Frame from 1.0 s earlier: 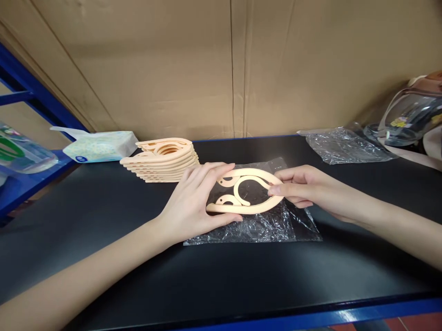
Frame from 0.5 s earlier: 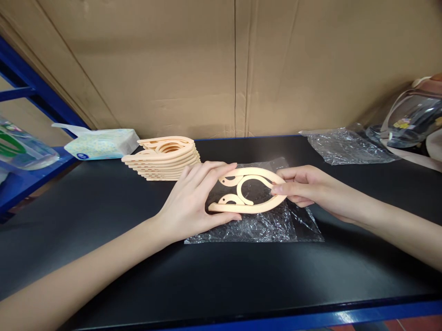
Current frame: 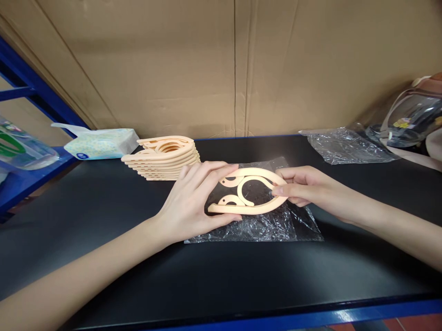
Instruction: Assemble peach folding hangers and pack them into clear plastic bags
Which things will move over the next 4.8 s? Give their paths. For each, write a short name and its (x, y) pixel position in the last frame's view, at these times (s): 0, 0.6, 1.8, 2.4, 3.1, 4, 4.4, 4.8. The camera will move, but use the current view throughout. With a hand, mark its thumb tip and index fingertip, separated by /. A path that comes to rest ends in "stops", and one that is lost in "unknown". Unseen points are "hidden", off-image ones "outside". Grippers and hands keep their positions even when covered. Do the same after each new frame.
peach folding hanger: (249, 190) (250, 191) (317, 168) (269, 182) (248, 184) (235, 183) (235, 181) (241, 180)
clear plastic bag: (256, 213) (256, 213) (252, 203) (254, 206) (255, 210) (257, 211) (256, 208) (256, 206)
left hand: (241, 214)/(237, 169) (242, 216)/(240, 169) (231, 204)/(230, 166) (235, 216)/(233, 173) (238, 224)/(246, 187) (241, 226)/(251, 188) (239, 223)/(248, 195) (236, 215)/(241, 199)
right hand: (269, 190)/(270, 197) (268, 190)/(270, 199) (319, 179)/(309, 152) (271, 201)/(272, 173) (266, 193)/(273, 174) (261, 186)/(264, 177) (264, 184)/(261, 171) (268, 182)/(263, 170)

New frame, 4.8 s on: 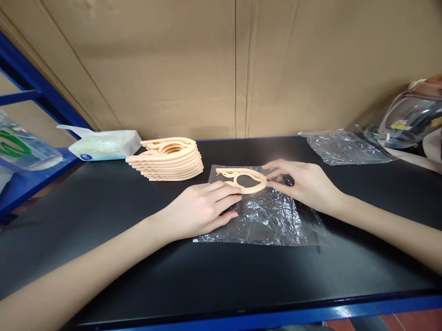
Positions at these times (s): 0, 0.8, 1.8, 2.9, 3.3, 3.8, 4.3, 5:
peach folding hanger: (164, 149) (164, 149) (168, 148) (251, 200) (252, 198) (251, 198) (250, 195) (317, 161)
left hand: (238, 214)/(242, 199) (238, 213)/(242, 193) (175, 164)/(163, 140) (246, 233)/(232, 175) (241, 227)/(232, 173) (242, 227)/(233, 174) (242, 224)/(230, 176) (222, 218)/(233, 176)
right hand: (268, 183)/(263, 171) (269, 182)/(262, 170) (296, 168)/(275, 160) (269, 200)/(284, 206) (270, 198)/(286, 204) (270, 198)/(286, 205) (270, 202)/(266, 187) (323, 173)/(306, 138)

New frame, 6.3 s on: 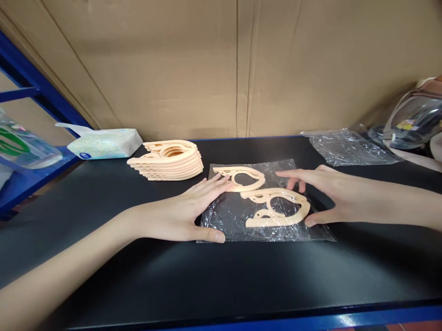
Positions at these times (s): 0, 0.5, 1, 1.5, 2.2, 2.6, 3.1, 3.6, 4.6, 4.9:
peach folding hanger: (278, 208) (253, 213) (243, 212) stops
peach folding hanger: (165, 152) (165, 152) (165, 152) (165, 152) (165, 152) (166, 152) (206, 165) (252, 211) (254, 201) (262, 204)
left hand: (227, 241)/(234, 184) (226, 239)/(229, 178) (227, 239)/(231, 179) (225, 241)/(230, 175) (181, 160)/(175, 123) (172, 165)/(167, 142) (218, 195)/(202, 144) (251, 241)/(243, 181) (239, 220)/(236, 174) (249, 236)/(239, 179)
right hand: (305, 222)/(276, 176) (286, 218)/(262, 180) (275, 216)/(260, 178) (277, 215)/(261, 179) (284, 185)/(274, 164) (284, 186)/(275, 165) (293, 176)/(282, 168) (277, 212)/(300, 220) (283, 203)/(283, 202) (279, 238)/(265, 182)

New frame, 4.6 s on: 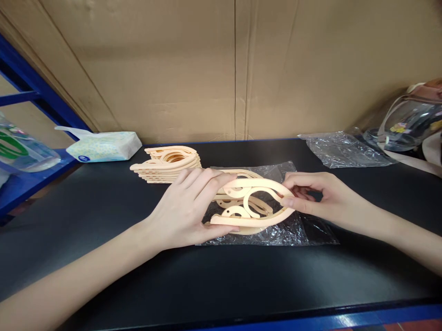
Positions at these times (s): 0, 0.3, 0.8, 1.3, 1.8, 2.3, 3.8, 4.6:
peach folding hanger: (253, 203) (261, 207) (287, 181) (316, 186) (280, 188) (263, 188) (247, 189) (246, 188)
clear plastic bag: (261, 208) (261, 208) (261, 208) (260, 208) (263, 214) (265, 213) (272, 217) (272, 216)
left hand: (238, 222)/(235, 177) (248, 238)/(238, 182) (240, 219)/(234, 165) (233, 210)/(232, 178) (233, 217)/(237, 177) (209, 193)/(218, 192) (215, 197)/(217, 186) (208, 207)/(212, 202)
right hand: (281, 205)/(281, 205) (276, 239)/(263, 185) (290, 205)/(279, 156) (323, 196)/(299, 166) (291, 209)/(274, 166) (281, 204)/(268, 163) (270, 199)/(261, 164) (269, 198)/(262, 169)

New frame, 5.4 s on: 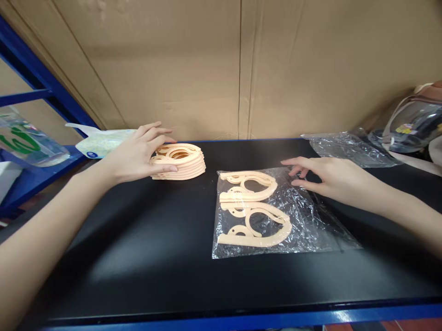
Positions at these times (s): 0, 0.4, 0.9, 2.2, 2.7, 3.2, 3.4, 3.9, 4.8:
peach folding hanger: (173, 154) (174, 151) (240, 198) (266, 194) (270, 191) (263, 205) (261, 202) (310, 157) (292, 198)
clear plastic bag: (276, 211) (276, 211) (276, 211) (276, 211) (276, 211) (276, 211) (276, 211) (277, 211) (267, 200)
left hand: (181, 167)/(175, 144) (184, 168)/(174, 140) (250, 230)/(232, 178) (248, 219)/(240, 176) (249, 213)/(239, 166) (265, 220)/(273, 230) (264, 219)/(266, 229) (240, 266)/(251, 188) (212, 218)/(238, 173)
right hand: (292, 182)/(281, 164) (298, 174)/(287, 160) (278, 199)/(272, 197) (274, 219)/(262, 168) (278, 211)/(266, 168) (268, 224)/(261, 184) (264, 226)/(257, 183) (306, 173)/(302, 133) (304, 215)/(280, 166)

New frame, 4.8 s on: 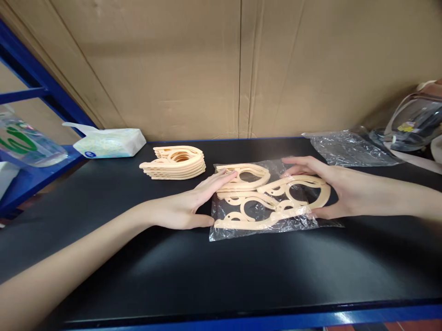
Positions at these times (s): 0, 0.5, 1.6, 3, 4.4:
peach folding hanger: (295, 198) (282, 206) (253, 211) (250, 208) (250, 208)
peach folding hanger: (173, 156) (173, 156) (173, 156) (173, 156) (197, 169)
left hand: (214, 218)/(240, 172) (215, 225)/(238, 173) (218, 225)/(238, 174) (230, 238)/(245, 176) (221, 194)/(205, 152)
right hand: (307, 215)/(282, 165) (309, 206)/(281, 166) (285, 215)/(261, 172) (289, 172)/(281, 155) (295, 164)/(288, 162)

